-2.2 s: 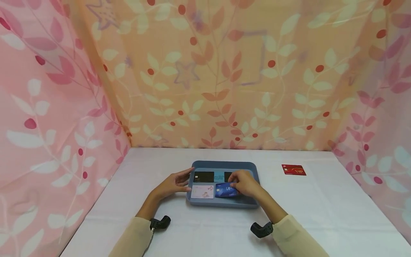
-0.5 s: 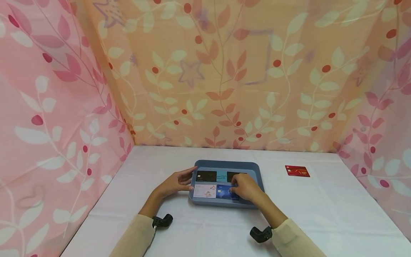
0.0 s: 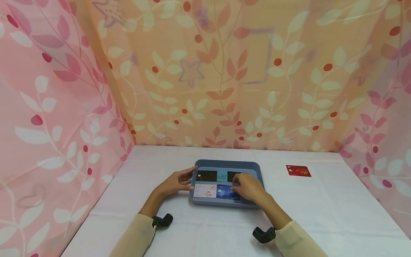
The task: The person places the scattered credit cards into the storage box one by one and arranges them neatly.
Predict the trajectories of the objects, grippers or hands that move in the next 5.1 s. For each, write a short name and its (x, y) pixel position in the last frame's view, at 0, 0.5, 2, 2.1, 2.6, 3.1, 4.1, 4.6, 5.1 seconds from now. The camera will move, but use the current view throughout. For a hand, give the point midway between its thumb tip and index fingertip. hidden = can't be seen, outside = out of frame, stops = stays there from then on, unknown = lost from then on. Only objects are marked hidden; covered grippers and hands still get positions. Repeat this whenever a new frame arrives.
right hand: (231, 188) (237, 179) (274, 159) (277, 159) (289, 158) (301, 164) (302, 174) stops

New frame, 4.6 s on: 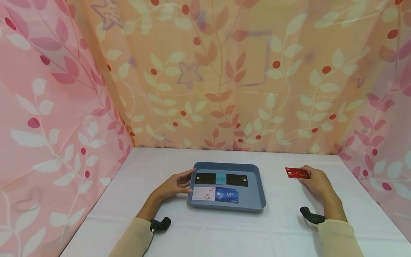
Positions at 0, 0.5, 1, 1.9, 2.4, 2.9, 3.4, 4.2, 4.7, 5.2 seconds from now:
red VIP card: (297, 173) (297, 173) (297, 173) (300, 175) (301, 175) (301, 176) (302, 175) (296, 171) (283, 169) (270, 169)
right hand: (301, 175) (302, 175) (302, 176) (305, 178) (305, 177) (309, 175) (311, 174) (305, 168) (291, 165) (277, 163)

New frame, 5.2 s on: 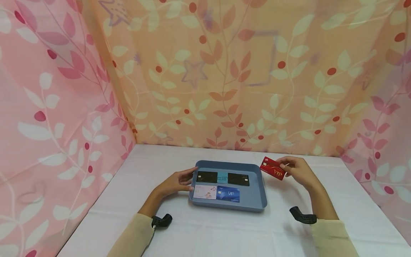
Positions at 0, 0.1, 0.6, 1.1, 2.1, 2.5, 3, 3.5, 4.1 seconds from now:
red VIP card: (273, 168) (270, 169) (263, 172) (255, 177) (245, 186) (246, 192) (246, 195) (246, 196) hidden
right hand: (279, 163) (276, 164) (267, 166) (258, 171) (247, 181) (247, 185) (246, 188) (247, 189) unknown

